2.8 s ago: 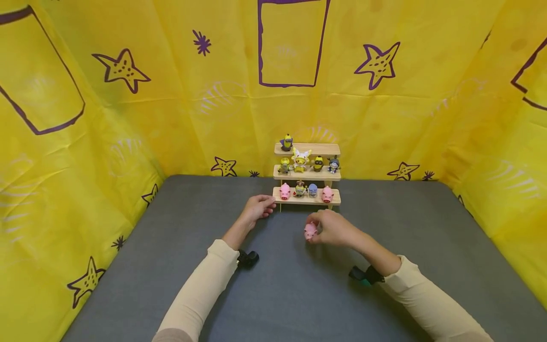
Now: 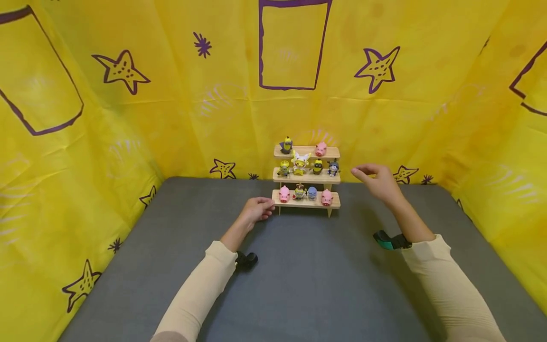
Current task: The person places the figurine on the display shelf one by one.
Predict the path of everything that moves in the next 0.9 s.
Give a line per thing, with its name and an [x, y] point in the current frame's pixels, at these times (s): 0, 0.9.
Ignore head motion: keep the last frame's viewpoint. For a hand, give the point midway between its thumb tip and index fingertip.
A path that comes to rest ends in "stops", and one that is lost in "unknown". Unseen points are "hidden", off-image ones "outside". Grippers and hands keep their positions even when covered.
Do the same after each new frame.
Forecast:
right hand: [351, 170] [348, 213]

